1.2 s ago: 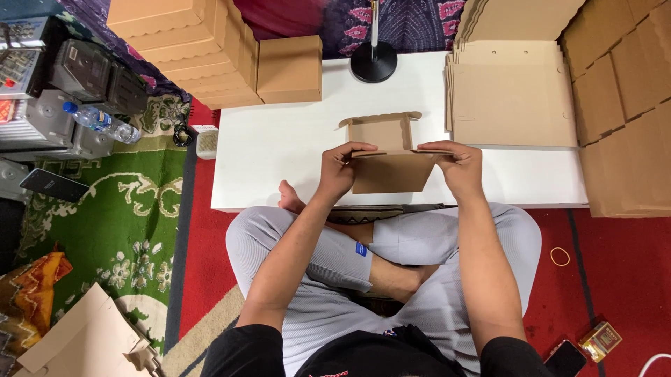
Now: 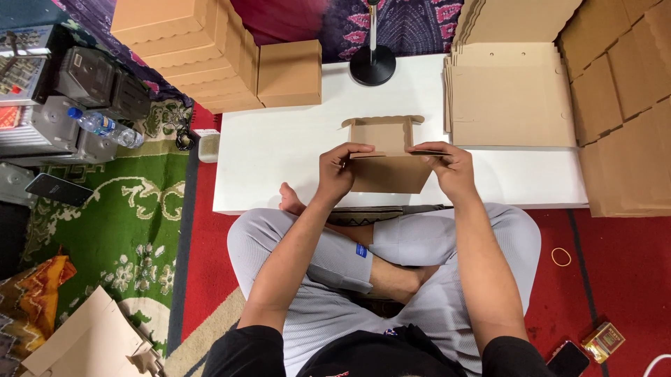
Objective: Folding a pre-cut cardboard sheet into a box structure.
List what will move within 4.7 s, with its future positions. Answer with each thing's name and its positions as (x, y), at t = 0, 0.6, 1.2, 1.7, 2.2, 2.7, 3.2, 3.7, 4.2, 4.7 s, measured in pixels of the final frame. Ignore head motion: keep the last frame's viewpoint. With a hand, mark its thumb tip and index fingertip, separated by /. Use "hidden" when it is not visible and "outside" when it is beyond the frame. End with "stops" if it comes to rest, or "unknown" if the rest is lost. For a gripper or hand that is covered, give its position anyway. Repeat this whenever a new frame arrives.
brown pre-cut cardboard box: (387, 157) (388, 153) (386, 151) (386, 154) (391, 148) (383, 123) (385, 132) (365, 125) (397, 118) (406, 109)
left hand: (359, 159)/(373, 149) (363, 153)/(359, 147) (383, 173)/(380, 164) (365, 155)/(360, 147) (364, 148)/(359, 136) (346, 146)/(350, 146) (347, 152)/(348, 161) (325, 149)/(334, 161) (347, 144)/(350, 150) (347, 147)/(360, 149)
right hand: (418, 154)/(414, 147) (430, 151)/(438, 139) (409, 171)/(412, 149) (424, 156)/(427, 146) (424, 149)/(425, 152) (412, 152)/(412, 140) (433, 153)/(425, 157) (424, 156)/(410, 154) (447, 157)/(435, 162) (450, 160)/(438, 160)

